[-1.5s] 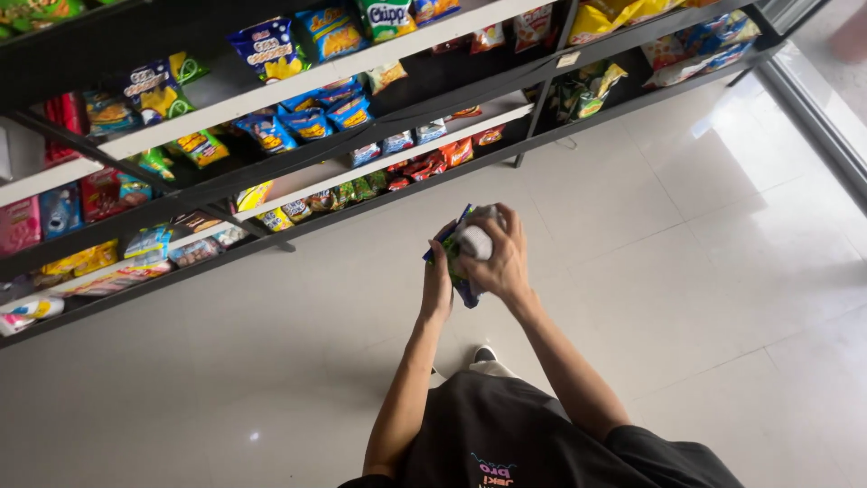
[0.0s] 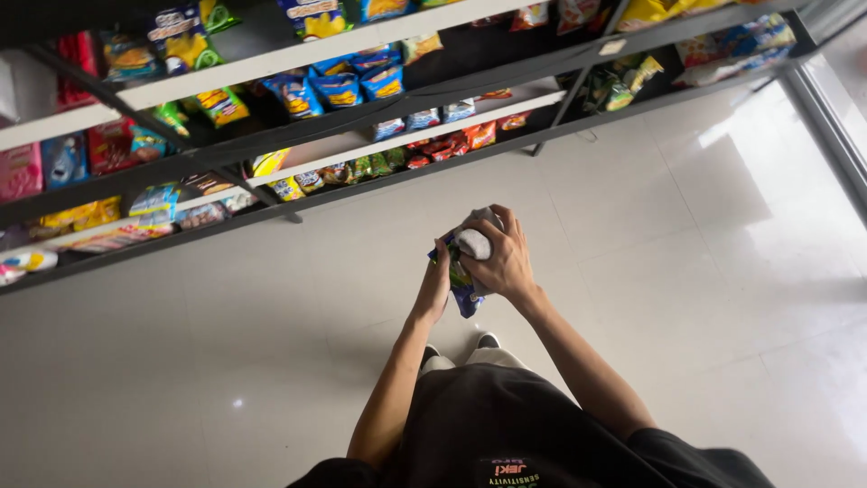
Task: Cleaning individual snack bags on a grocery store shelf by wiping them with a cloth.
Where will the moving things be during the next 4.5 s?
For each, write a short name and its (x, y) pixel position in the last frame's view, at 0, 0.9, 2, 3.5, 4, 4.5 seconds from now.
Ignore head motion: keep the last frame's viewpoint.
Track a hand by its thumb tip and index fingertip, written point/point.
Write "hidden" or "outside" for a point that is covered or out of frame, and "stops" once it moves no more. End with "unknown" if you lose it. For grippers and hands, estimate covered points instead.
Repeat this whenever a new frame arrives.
blue and green snack bag: (461, 272) (448, 248) (432, 279) (442, 278) (452, 275) (456, 274)
light grey cloth: (475, 240) (455, 207) (450, 259) (460, 264) (466, 256) (477, 250)
left hand: (448, 222)/(456, 232) (425, 207)/(432, 217) (410, 248)/(428, 232) (443, 262)/(441, 237) (433, 251)/(445, 230) (434, 248)/(441, 226)
right hand: (461, 258)/(465, 227) (446, 229)/(439, 201) (435, 277)/(437, 244) (446, 288)/(446, 247) (443, 289)/(450, 233) (453, 276)/(457, 232)

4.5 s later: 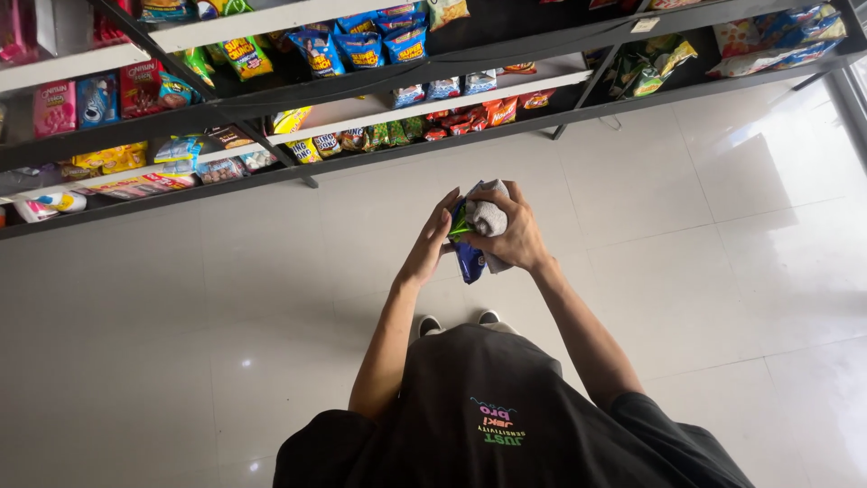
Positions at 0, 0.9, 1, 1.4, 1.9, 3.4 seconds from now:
blue and green snack bag: (466, 239) (469, 234) (469, 234) (470, 234) (478, 232) (466, 260)
light grey cloth: (489, 216) (494, 213) (494, 213) (496, 212) (508, 210) (497, 239)
left hand: (447, 210)/(455, 190) (444, 204)/(452, 188) (445, 204)/(453, 188) (450, 197)/(455, 182) (471, 183)/(478, 172) (421, 231)/(426, 208)
right hand: (463, 240)/(471, 197) (467, 236)/(474, 194) (467, 236)/(474, 194) (469, 236)/(477, 194) (478, 232)/(490, 191) (462, 258)/(478, 219)

